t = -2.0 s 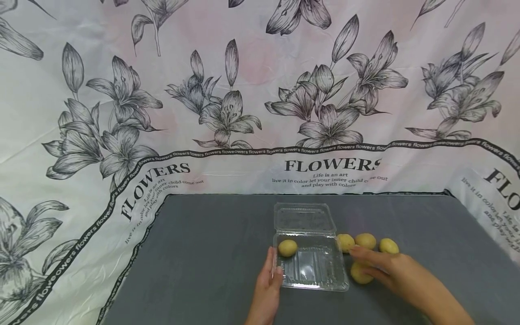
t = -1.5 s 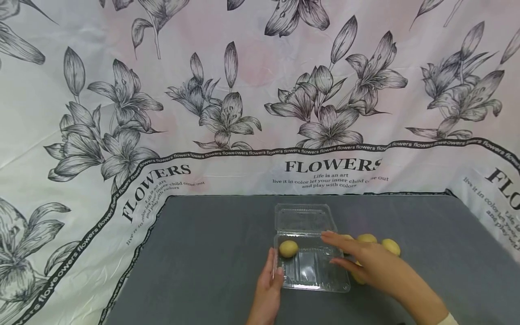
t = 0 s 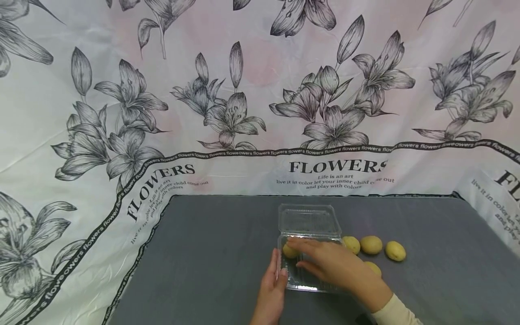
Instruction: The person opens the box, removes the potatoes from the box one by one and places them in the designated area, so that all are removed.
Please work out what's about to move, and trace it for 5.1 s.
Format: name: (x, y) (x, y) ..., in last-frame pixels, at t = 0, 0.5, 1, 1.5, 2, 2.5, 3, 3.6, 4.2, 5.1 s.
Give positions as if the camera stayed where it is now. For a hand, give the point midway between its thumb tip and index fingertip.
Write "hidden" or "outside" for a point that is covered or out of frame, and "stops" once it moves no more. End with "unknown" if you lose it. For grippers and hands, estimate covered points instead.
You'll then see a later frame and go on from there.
small yellow potato: (291, 249) (291, 249) (291, 249) (291, 249) (291, 249) (291, 250) (294, 252) (293, 252) (294, 258) (294, 263)
right hand: (296, 252) (294, 252) (293, 252) (294, 253) (295, 253) (293, 253) (296, 253) (298, 254) (296, 258) (295, 263)

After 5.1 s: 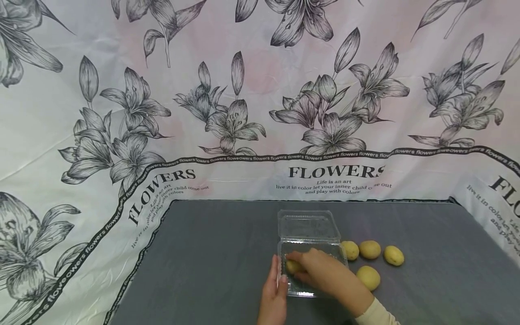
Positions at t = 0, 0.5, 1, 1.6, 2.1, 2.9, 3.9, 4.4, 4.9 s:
small yellow potato: (294, 266) (295, 266) (297, 264) (302, 260) (309, 257) (322, 252) (336, 248) (347, 248) (361, 248)
right hand: (295, 266) (296, 266) (298, 264) (303, 259) (311, 256) (322, 252) (335, 248) (347, 247) (360, 247)

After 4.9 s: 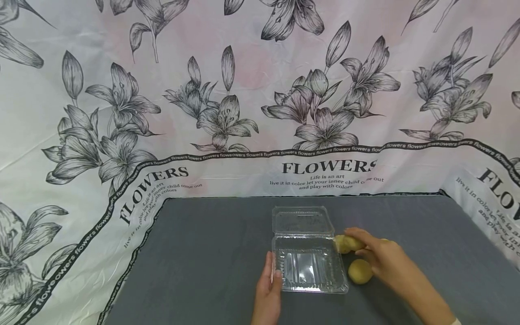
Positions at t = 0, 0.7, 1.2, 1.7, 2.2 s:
small yellow potato: (353, 242) (372, 248) (379, 255) (382, 261) (382, 267)
right hand: (353, 241) (371, 246) (377, 253) (379, 262) (381, 268)

